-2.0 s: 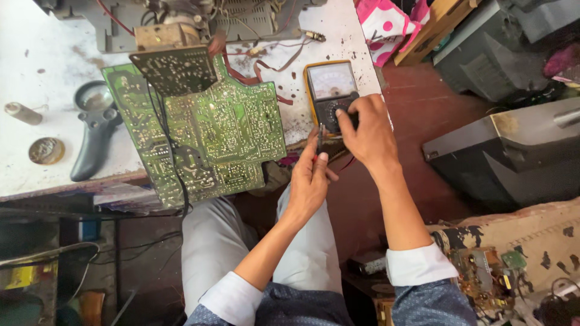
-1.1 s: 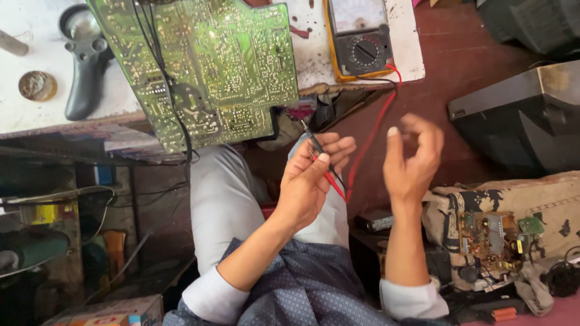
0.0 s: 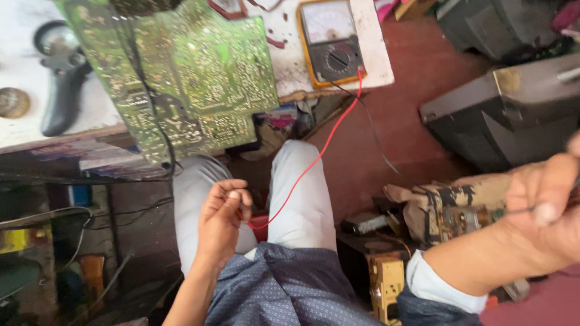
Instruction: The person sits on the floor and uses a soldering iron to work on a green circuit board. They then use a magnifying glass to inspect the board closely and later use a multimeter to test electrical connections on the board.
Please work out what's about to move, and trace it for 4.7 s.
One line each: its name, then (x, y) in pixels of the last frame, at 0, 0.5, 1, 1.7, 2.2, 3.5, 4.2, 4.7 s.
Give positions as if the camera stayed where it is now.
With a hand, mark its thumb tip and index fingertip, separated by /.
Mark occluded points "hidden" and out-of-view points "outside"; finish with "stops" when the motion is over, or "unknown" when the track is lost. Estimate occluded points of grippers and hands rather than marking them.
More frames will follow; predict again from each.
red multimeter test probe: (241, 215) (254, 205) (239, 200) (234, 199) (236, 202) (227, 100) (219, 96) (218, 94)
black multimeter test probe: (575, 192) outside outside outside outside hidden hidden hidden
left hand: (238, 197)/(243, 186) (267, 202)/(263, 179) (251, 186)/(254, 159) (243, 194)/(241, 183) (237, 196)/(236, 188) (233, 195)/(239, 207) (238, 192)/(240, 205) (240, 192)/(242, 205)
right hand: outside/(579, 202) outside outside outside outside (221, 101)/(226, 94) (214, 93)/(221, 95) (215, 94)/(220, 94)

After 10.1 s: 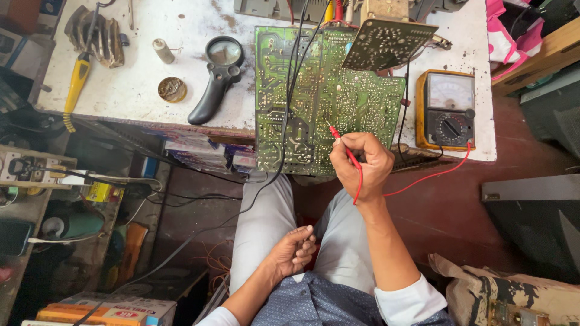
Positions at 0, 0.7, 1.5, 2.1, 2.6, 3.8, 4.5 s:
right hand: (337, 140)/(346, 144) (339, 141)/(347, 144) (336, 142)/(345, 144) (332, 141)/(341, 143) (333, 133)/(341, 134) stops

